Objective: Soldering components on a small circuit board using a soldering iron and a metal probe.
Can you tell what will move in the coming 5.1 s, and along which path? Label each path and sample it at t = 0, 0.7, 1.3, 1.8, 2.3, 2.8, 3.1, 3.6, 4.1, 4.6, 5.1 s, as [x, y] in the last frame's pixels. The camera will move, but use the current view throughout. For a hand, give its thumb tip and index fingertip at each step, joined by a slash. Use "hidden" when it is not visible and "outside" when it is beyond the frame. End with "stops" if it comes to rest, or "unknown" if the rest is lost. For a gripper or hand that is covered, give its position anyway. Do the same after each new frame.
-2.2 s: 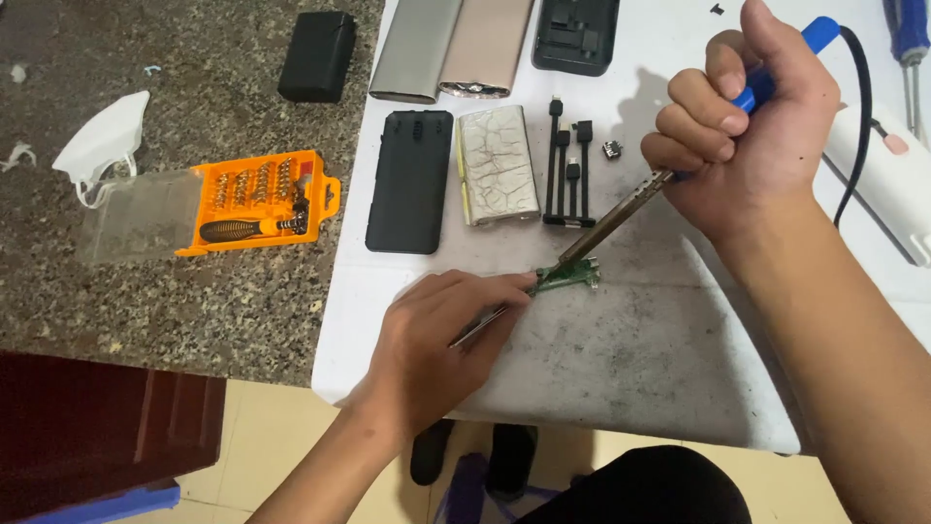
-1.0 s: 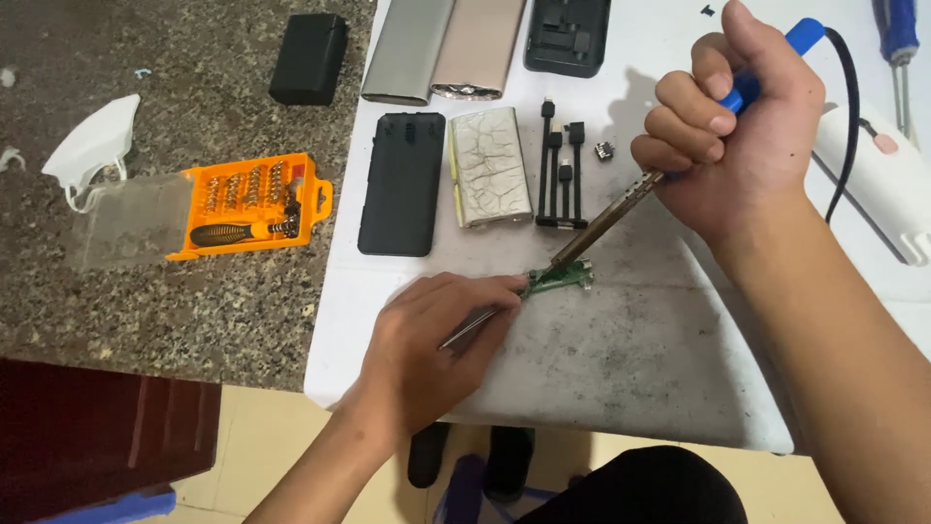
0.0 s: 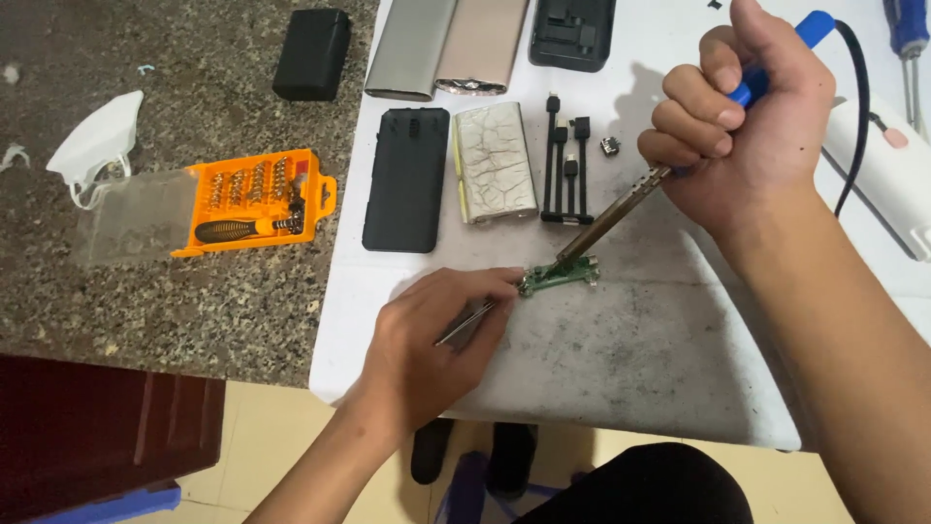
metal tweezers: [468, 320] [470, 296] stops
left hand: [506, 303]/[511, 298] [501, 300]/[499, 273] [501, 301]/[508, 275] stops
right hand: [734, 5]/[732, 85] [736, 13]/[738, 86] [729, 14]/[727, 101] [738, 9]/[726, 104] [757, 8]/[728, 108] [762, 1]/[728, 111] outside/[727, 108] outside/[729, 105] outside/[729, 102] outside/[731, 99] outside/[729, 80]

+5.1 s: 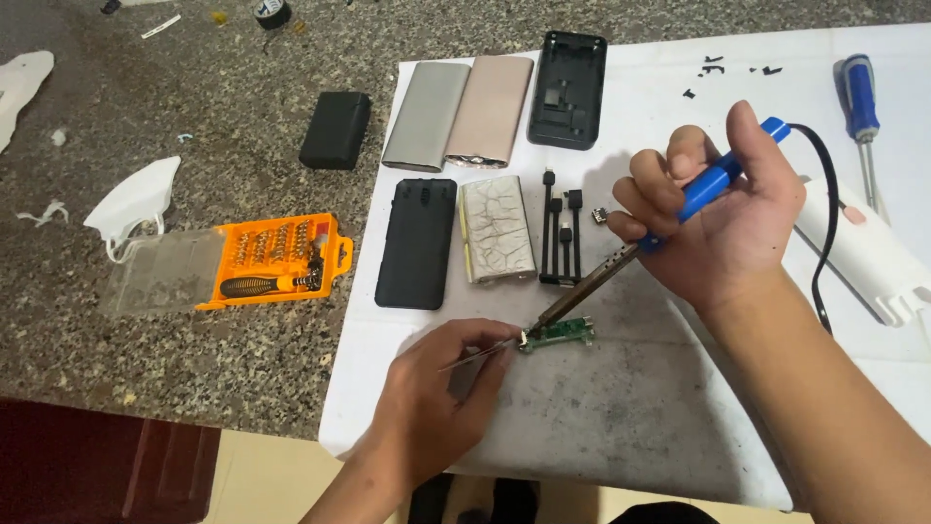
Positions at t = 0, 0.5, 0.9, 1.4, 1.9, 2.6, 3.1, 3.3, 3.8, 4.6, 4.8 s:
metal tweezers: [480, 354] [480, 354] [481, 354] [481, 354] [478, 353] [388, 316] [363, 315] [337, 332] [322, 349] [406, 330] [432, 330]
left hand: [503, 356]/[513, 332] [502, 358]/[512, 335] [502, 357]/[512, 334] [502, 356]/[512, 333] [502, 358]/[512, 335] [326, 291]/[389, 266] [319, 285]/[360, 241] [320, 288]/[352, 235] [317, 295]/[339, 231] [357, 313]/[406, 258] [414, 312]/[419, 370]
right hand: [734, 107]/[693, 181] [749, 108]/[695, 173] [749, 104]/[692, 175] [741, 108]/[694, 185] [732, 110]/[703, 201] [719, 113]/[697, 206] [719, 114]/[696, 205] stops

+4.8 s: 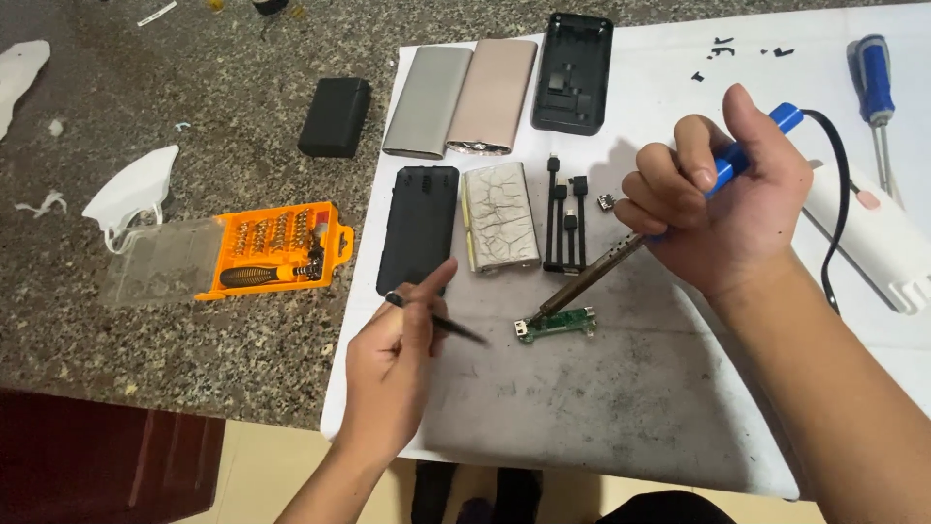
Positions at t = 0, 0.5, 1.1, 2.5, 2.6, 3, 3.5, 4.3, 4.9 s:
metal tweezers: [436, 319] [469, 315] [473, 322] stops
left hand: [417, 300]/[423, 359] [449, 308]/[480, 310] [459, 315]/[486, 324] stops

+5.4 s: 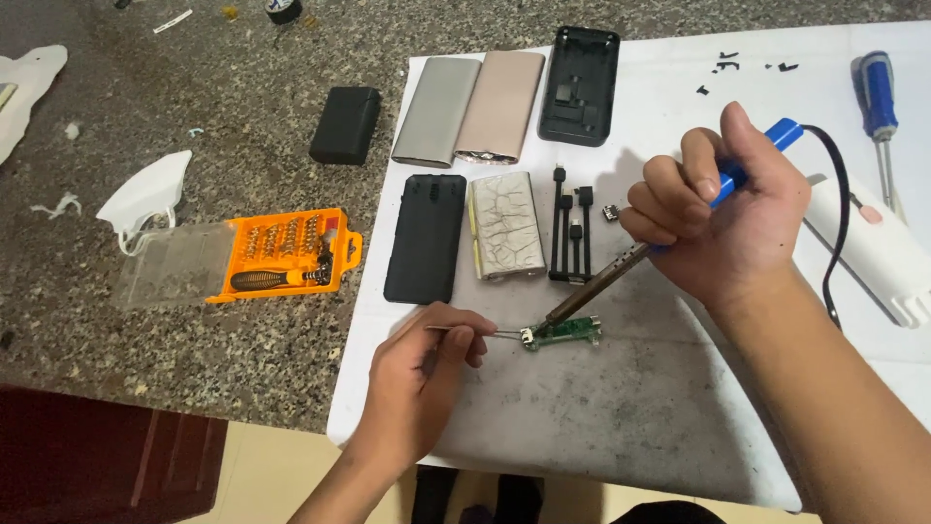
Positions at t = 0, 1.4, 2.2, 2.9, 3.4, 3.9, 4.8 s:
blue-handled soldering iron: [666, 229] [668, 228] [656, 243] [652, 255] [660, 249] [660, 251] [651, 254]
right hand: [722, 111]/[713, 200] [724, 108]/[716, 201] [731, 119]/[708, 217] [745, 126]/[718, 230] [758, 112]/[730, 216] [749, 139]/[727, 227] [747, 127]/[712, 229]

